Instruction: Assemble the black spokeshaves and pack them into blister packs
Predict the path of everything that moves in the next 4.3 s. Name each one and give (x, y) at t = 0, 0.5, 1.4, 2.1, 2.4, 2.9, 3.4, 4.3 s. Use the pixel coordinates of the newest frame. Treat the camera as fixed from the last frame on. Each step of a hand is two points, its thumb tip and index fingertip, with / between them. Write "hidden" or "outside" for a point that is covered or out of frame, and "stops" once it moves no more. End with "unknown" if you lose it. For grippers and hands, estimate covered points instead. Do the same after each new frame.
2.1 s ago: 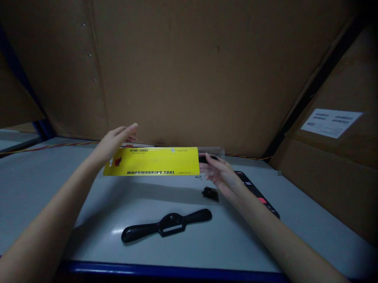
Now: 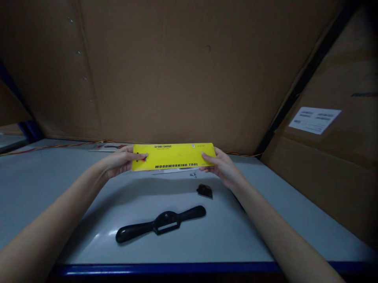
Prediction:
clear plastic blister: (174, 158) (180, 152) (177, 150) stops
black spokeshave body: (167, 222) (167, 222) (167, 222) (167, 222) (167, 222) (168, 221) (169, 211) (168, 192)
left hand: (149, 158)/(152, 155) (152, 156)/(164, 154) (157, 151)/(161, 140) (129, 170)/(134, 157) (120, 174)/(127, 160) (164, 236)/(159, 211) (164, 217)/(156, 211) (164, 197)/(158, 194)
right hand: (201, 155)/(202, 151) (209, 148)/(209, 145) (214, 148)/(214, 142) (206, 151)/(203, 150) (201, 157)/(200, 156) (207, 199)/(204, 184) (206, 199)/(202, 183) (205, 200)/(204, 186)

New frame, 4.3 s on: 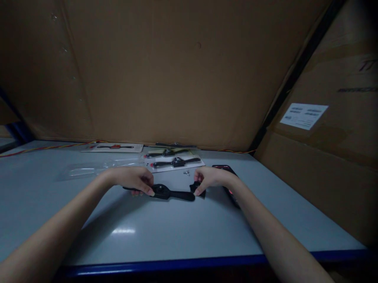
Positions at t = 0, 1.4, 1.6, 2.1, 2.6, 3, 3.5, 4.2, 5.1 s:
black spokeshave body: (160, 192) (160, 187) (167, 182) (171, 188) (163, 174) (161, 173) (170, 184) (171, 185) (166, 174)
flat steel blade: (200, 191) (196, 166) (176, 174) (170, 184) (163, 172) (161, 172) hidden hidden hidden
small black cap iron: (195, 188) (195, 188) (195, 188) (195, 188) (195, 188) (190, 187) (169, 181) (170, 183) (165, 174)
left hand: (155, 196)/(149, 194) (157, 189)/(151, 189) (162, 182)/(157, 187) (169, 184)/(163, 191) (162, 174)/(155, 179) (160, 174)/(157, 179) (167, 183)/(164, 190) (169, 185)/(166, 190) (165, 175)/(162, 180)
right hand: (197, 198)/(196, 184) (196, 165)/(195, 161) (180, 170)/(178, 166) (171, 180)/(167, 178) (194, 171)/(196, 169) (191, 191)/(194, 185) (171, 179)/(172, 179) (170, 179)/(169, 172) (193, 168)/(194, 166)

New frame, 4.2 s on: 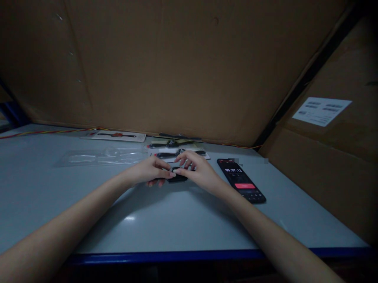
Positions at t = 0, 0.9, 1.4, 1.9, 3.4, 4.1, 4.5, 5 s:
black spokeshave body: (177, 175) (171, 165) (173, 169) (174, 165) (177, 158) (178, 154) stops
small black cap iron: (177, 174) (172, 164) (174, 166) (174, 165) (178, 159) hidden hidden hidden
small silver thumbscrew: hidden hidden (177, 169) (177, 165) (179, 156) stops
left hand: (176, 176)/(172, 180) (172, 165)/(168, 170) (175, 169)/(170, 176) (176, 167)/(176, 170) (179, 160)/(181, 157) (174, 161)/(178, 148) stops
right hand: (178, 170)/(176, 163) (199, 159)/(200, 157) (179, 171)/(182, 170) (176, 166)/(183, 164) (184, 161)/(182, 161) (183, 154)/(179, 166) (182, 163)/(185, 166) (183, 161)/(181, 172)

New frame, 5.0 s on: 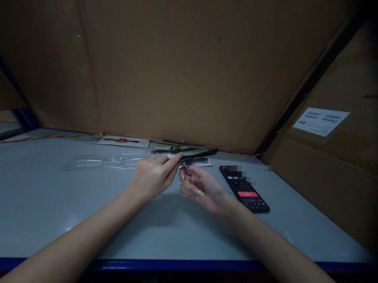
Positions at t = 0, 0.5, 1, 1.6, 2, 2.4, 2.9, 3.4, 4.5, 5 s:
left hand: (179, 166)/(182, 155) (177, 167)/(179, 157) (176, 167)/(179, 163) (176, 167)/(179, 159) (176, 165)/(179, 155) (175, 166)/(179, 156) (174, 165)/(179, 158) (176, 165)/(181, 155) (176, 164)/(180, 157) (175, 164)/(179, 158)
right hand: (186, 167)/(184, 178) (186, 160)/(177, 182) (181, 165)/(181, 184) (181, 164)/(179, 175) (184, 161)/(184, 175) (181, 166)/(182, 176) (185, 161)/(179, 172) (186, 161)/(183, 174) (182, 165)/(185, 165) (185, 161)/(186, 170)

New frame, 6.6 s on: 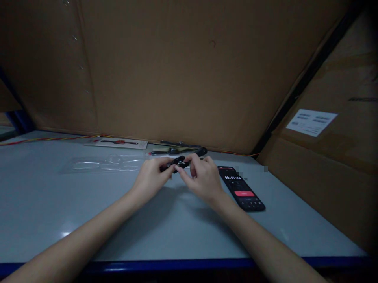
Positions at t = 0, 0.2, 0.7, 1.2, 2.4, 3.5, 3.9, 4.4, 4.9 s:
left hand: (176, 167)/(179, 168) (179, 168)/(179, 166) (177, 168)/(177, 168) (176, 170)/(178, 169) (175, 169)/(177, 166) (174, 167)/(176, 164) (175, 168)/(178, 165) (174, 166)/(177, 160) (174, 166)/(176, 159)
right hand: (181, 167)/(185, 165) (181, 164)/(184, 174) (181, 169)/(184, 165) (185, 163)/(183, 175) (181, 169)/(184, 170) (183, 164)/(181, 173) (182, 164)/(180, 173) (182, 165)/(186, 168) (184, 161)/(179, 171)

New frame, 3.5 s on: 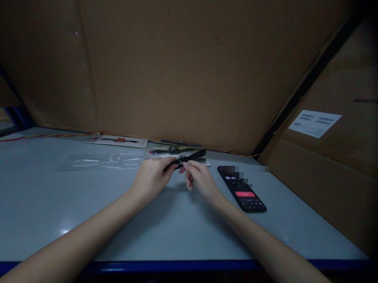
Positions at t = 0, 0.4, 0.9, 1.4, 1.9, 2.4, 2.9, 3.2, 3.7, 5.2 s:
black spokeshave body: (180, 162) (180, 162) (180, 160) (181, 159) (182, 162) (182, 161) (180, 168) (179, 169) stops
small black cap iron: hidden hidden hidden hidden hidden (182, 162) (181, 168) (180, 169) stops
left hand: (175, 166)/(177, 163) (176, 167)/(179, 164) (175, 165)/(178, 159) (175, 165)/(177, 158) (177, 167)/(180, 162) (179, 164)/(175, 166) (180, 171)/(175, 173) (179, 171)/(175, 173) (176, 173)/(172, 175) (178, 174)/(169, 181)
right hand: (184, 163)/(182, 172) (184, 163)/(181, 172) (183, 164)/(187, 167) (185, 160)/(180, 170) (184, 163)/(183, 173) (183, 170)/(188, 154) (181, 181)/(184, 166) (181, 182)/(181, 163) (180, 183)/(180, 166) (177, 184)/(182, 170)

